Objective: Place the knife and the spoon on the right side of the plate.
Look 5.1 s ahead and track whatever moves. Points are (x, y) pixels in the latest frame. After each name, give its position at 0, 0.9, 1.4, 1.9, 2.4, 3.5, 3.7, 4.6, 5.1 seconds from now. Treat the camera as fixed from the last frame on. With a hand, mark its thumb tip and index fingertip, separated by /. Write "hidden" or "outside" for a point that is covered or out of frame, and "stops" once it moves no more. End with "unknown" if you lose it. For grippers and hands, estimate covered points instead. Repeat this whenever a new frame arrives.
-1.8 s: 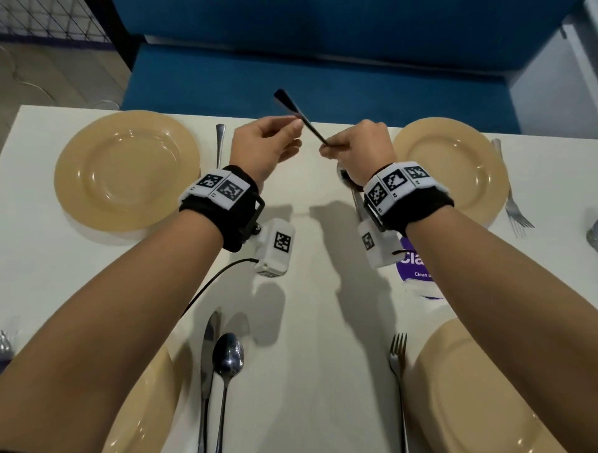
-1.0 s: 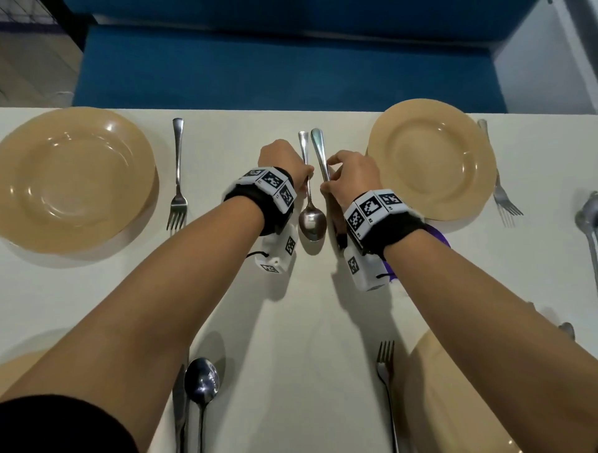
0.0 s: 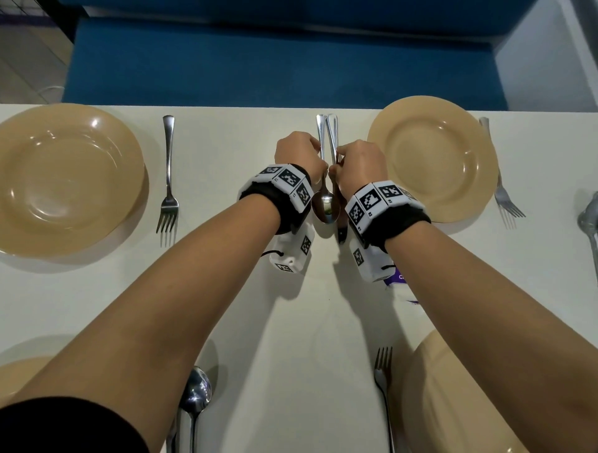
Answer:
metal spoon: (592, 239) (592, 239) (592, 239) (592, 239) (592, 239) (584, 234) (548, 207) (159, 202) outside
metal table knife: hidden hidden hidden outside outside outside outside (148, 286) outside
left hand: (320, 164)/(319, 147) (322, 165)/(321, 148) (322, 163)/(320, 146) (389, 166)/(386, 138) outside/(588, 244) (596, 242)/outside (573, 221)/(553, 227) (138, 219)/(150, 222) outside
right hand: (337, 163)/(340, 166) (340, 162)/(340, 162) (340, 162)/(343, 159) (452, 162)/(458, 148) outside outside (587, 226)/(593, 232) (184, 260)/(184, 252) outside

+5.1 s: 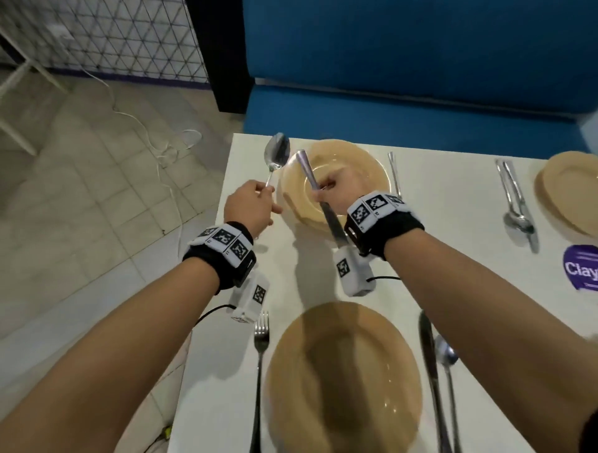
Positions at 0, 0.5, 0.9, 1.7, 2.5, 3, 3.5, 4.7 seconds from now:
metal spoon: (268, 182) (229, 194) (242, 187) (237, 199) (253, 218) (258, 195) (260, 183) (261, 181)
metal table knife: (322, 201) (260, 217) (272, 231) (265, 218) (267, 219) (262, 199) (264, 190) (263, 186)
left hand: (268, 184)/(272, 188) (224, 197)/(232, 197) (235, 186)/(236, 195) (229, 168)/(232, 171) (259, 207)/(246, 193) (250, 183)/(256, 173) (253, 169)/(260, 161) (252, 170)/(260, 162)
right hand: (313, 193)/(316, 193) (266, 208)/(262, 205) (255, 204)/(242, 194) (252, 190)/(252, 187) (267, 203)/(263, 198) (265, 176)/(264, 176) (266, 170)/(267, 167) (265, 169)/(266, 166)

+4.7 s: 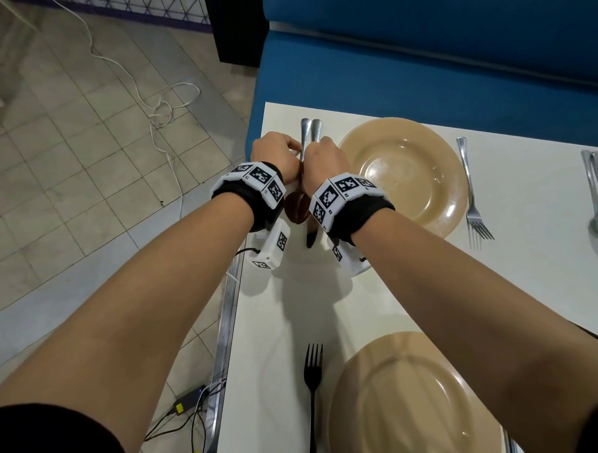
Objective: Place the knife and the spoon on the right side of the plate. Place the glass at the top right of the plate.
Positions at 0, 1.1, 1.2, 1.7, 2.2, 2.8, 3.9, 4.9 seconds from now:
metal spoon: (302, 170) hidden hidden hidden hidden hidden (328, 190) (328, 190)
metal table knife: (313, 183) hidden hidden hidden hidden hidden (327, 181) (327, 181)
clear drinking glass: hidden outside outside outside outside outside (378, 249) (357, 235)
clear drinking glass: hidden hidden hidden outside outside outside (517, 282) (511, 320)
left hand: (292, 156)/(301, 145) outside outside outside outside outside (422, 284)/(374, 230) (385, 270)/(348, 219)
right hand: (312, 157)/(310, 151) outside outside outside outside outside (486, 298)/(523, 253) (481, 335)/(516, 287)

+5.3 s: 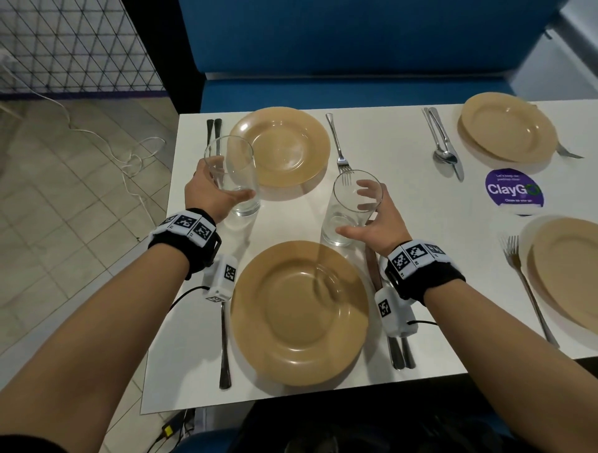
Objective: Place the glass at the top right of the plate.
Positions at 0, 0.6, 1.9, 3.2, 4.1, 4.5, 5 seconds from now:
clear drinking glass: outside outside outside outside outside (542, 151) (517, 149)
left hand: (254, 189)/(224, 161) (252, 187)/(221, 163) (259, 171)/(201, 131) outside outside (578, 159)/(541, 130) (551, 157)/(513, 131)
right hand: (336, 229)/(356, 186) (340, 228)/(358, 187) (353, 215)/(376, 166) outside outside outside outside

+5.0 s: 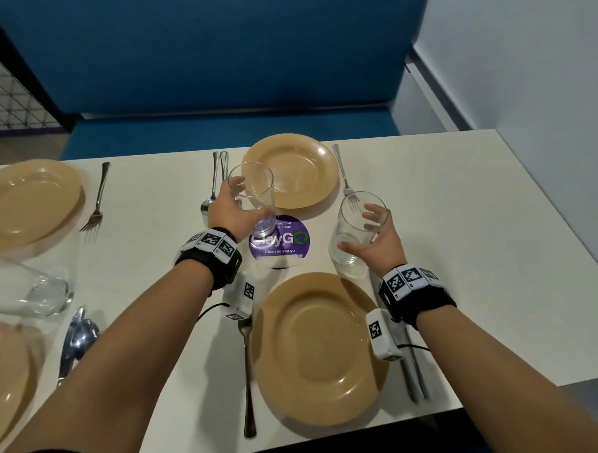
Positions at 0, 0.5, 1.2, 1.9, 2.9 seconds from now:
clear drinking glass: (256, 199) (252, 202) (243, 201) stops
left hand: (274, 209)/(244, 181) (269, 210)/(237, 184) (259, 210)/(229, 184) (257, 210)/(227, 185) (261, 223)/(220, 202)
right hand: (339, 242)/(363, 208) (342, 254)/(359, 217) (342, 256)/(360, 216) (344, 255)/(362, 218) (339, 256)/(364, 222)

